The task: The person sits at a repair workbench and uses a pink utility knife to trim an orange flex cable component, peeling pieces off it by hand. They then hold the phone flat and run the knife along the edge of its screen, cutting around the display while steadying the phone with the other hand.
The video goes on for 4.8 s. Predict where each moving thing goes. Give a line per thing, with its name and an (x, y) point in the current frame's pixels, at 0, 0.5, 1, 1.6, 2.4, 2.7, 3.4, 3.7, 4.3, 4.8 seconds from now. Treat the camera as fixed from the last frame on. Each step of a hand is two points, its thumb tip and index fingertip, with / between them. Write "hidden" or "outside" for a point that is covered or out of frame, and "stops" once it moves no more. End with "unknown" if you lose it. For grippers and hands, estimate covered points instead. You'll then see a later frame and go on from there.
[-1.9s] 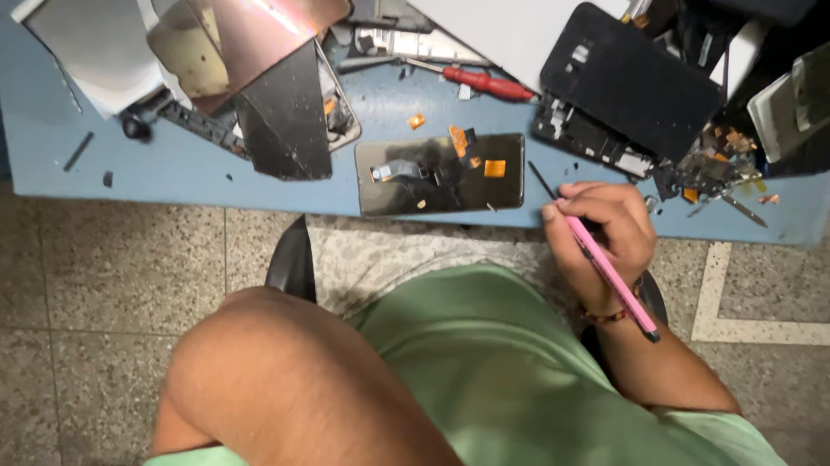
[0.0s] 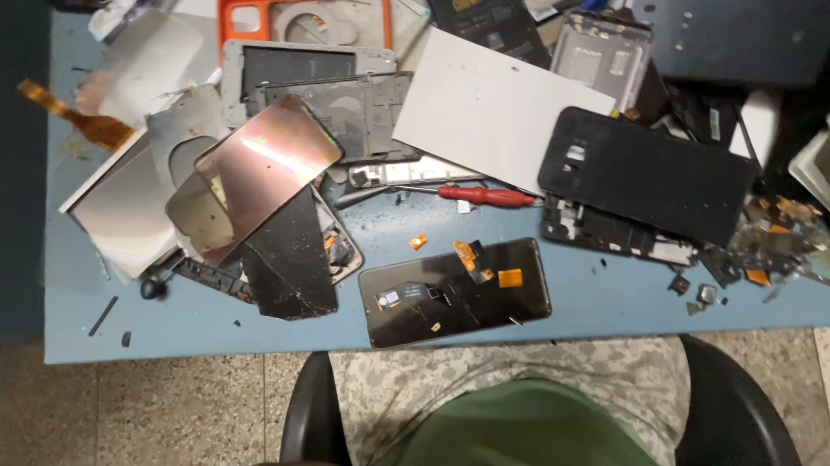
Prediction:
pink utility knife: hidden hidden hidden (736, 329) (748, 351) (757, 360) (761, 354) (763, 351) (766, 351) (768, 342)
left hand: (550, 445)/(549, 341) outside outside/(711, 461) (517, 347)/(514, 304) (524, 355)/(519, 316) (522, 359)/(519, 318) (522, 360)/(520, 319) (523, 362)/(521, 320) (524, 361)/(523, 316) (524, 353)/(523, 309)

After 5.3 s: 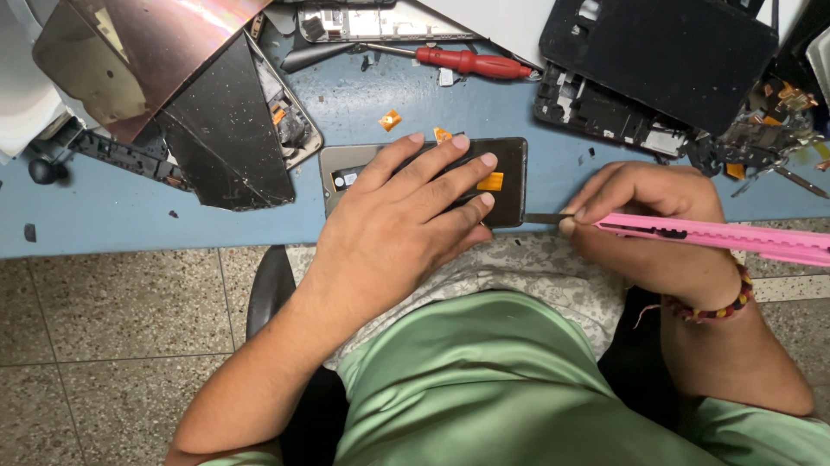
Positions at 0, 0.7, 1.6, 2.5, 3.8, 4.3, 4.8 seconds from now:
pink utility knife: (694, 233) (617, 317) (644, 276) (622, 304) (663, 272) (604, 267) (604, 248)
black phone screen with orange flex cable: (423, 185) (425, 184) (424, 178) (427, 177) (431, 175) (433, 172) (438, 169)
left hand: (483, 242)/(487, 200) (486, 245)/(486, 197) (485, 238)/(484, 194) (487, 234)/(488, 191) (493, 232)/(490, 191) (493, 228)/(492, 189) (497, 224)/(496, 183)
right hand: (573, 231)/(585, 224) (544, 258)/(567, 250) (567, 224)/(575, 222) (553, 248)/(566, 233) (586, 227)/(583, 223) (539, 236)/(558, 221) (549, 223)/(551, 205)

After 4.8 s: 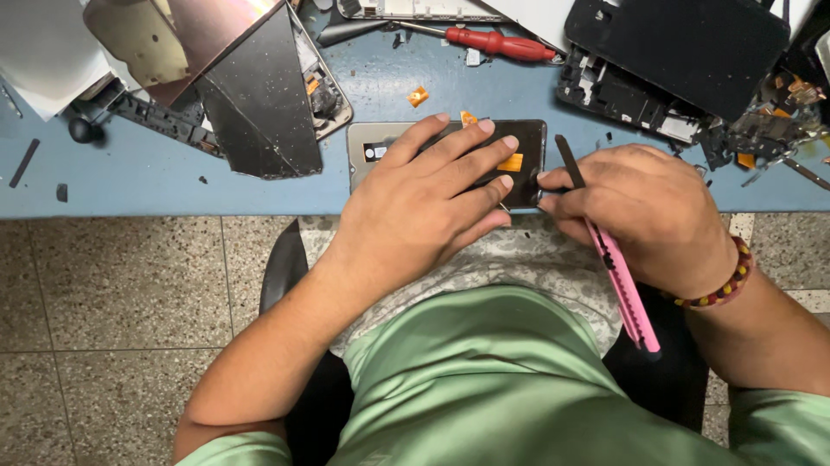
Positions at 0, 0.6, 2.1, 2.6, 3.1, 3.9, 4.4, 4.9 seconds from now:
pink utility knife: (608, 250) (591, 252) (668, 266) (641, 289) (594, 308) (606, 304) (564, 273) (566, 269)
right hand: (554, 225)/(557, 206) (544, 214)/(558, 210) (586, 237)/(609, 205) (561, 233)/(574, 221) (547, 274)/(551, 226) (557, 265)/(568, 243) (582, 289)/(570, 233) (567, 251)/(566, 212)

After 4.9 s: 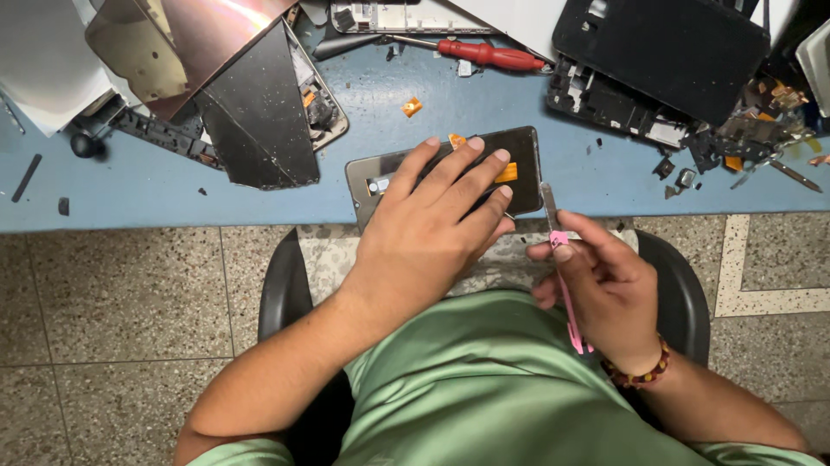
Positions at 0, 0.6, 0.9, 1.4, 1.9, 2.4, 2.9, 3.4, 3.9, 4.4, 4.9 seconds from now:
pink utility knife: (564, 272) (566, 274) (564, 270) (571, 268) (582, 264) (581, 260) (551, 283) (535, 279) (537, 278) (535, 272) (533, 278)
right hand: (564, 255)/(562, 216) (560, 255)/(562, 215) (560, 253)/(563, 212) (565, 254)/(566, 217) (573, 263)/(568, 225) (570, 259)/(568, 221) (547, 262)/(552, 218) (537, 258)/(548, 212) (543, 249)/(553, 200) (537, 248)/(561, 209) (537, 251)/(559, 238)

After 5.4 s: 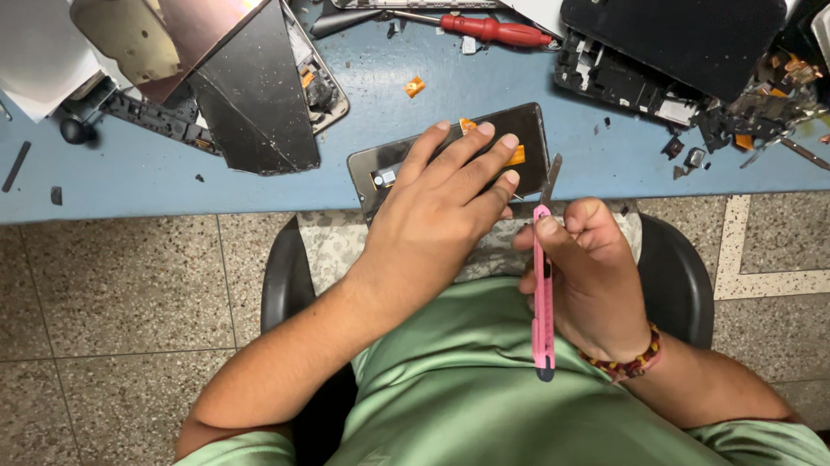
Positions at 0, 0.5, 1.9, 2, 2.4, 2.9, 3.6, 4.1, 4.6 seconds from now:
pink utility knife: (543, 267) (534, 262) (560, 264) (560, 265) (557, 262) (562, 262) (552, 271) (513, 265) (512, 263)
left hand: (494, 210)/(508, 176) (502, 216)/(507, 177) (503, 225)/(510, 188) (503, 226)/(510, 188) (504, 226)/(510, 191) (501, 227)/(509, 187) (465, 223)/(501, 179) (466, 233)/(506, 176) (465, 234)/(508, 172)
right hand: (552, 224)/(567, 225) (543, 227)/(562, 219) (555, 241)/(564, 201) (557, 242)/(565, 203) (556, 240)/(567, 199) (560, 244)/(569, 203) (551, 250)/(553, 204) (518, 254)/(545, 194) (518, 246)/(547, 186)

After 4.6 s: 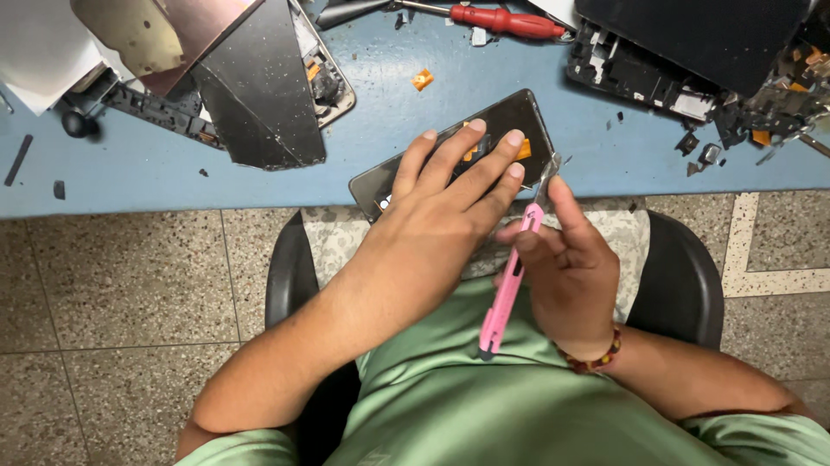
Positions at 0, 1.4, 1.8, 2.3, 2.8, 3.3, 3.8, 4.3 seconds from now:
pink utility knife: (516, 259) (522, 254) (531, 263) (525, 274) (555, 282) (524, 273) (515, 276) (584, 286)
left hand: (469, 229)/(513, 167) (476, 230)/(516, 156) (476, 223)/(506, 149) stops
right hand: (523, 242)/(552, 181) (530, 231)/(563, 168) (534, 244)/(563, 184) (526, 260)/(546, 195) (553, 257)/(548, 195) (525, 259)/(540, 190) (518, 265)/(533, 196) (572, 236)/(540, 194)

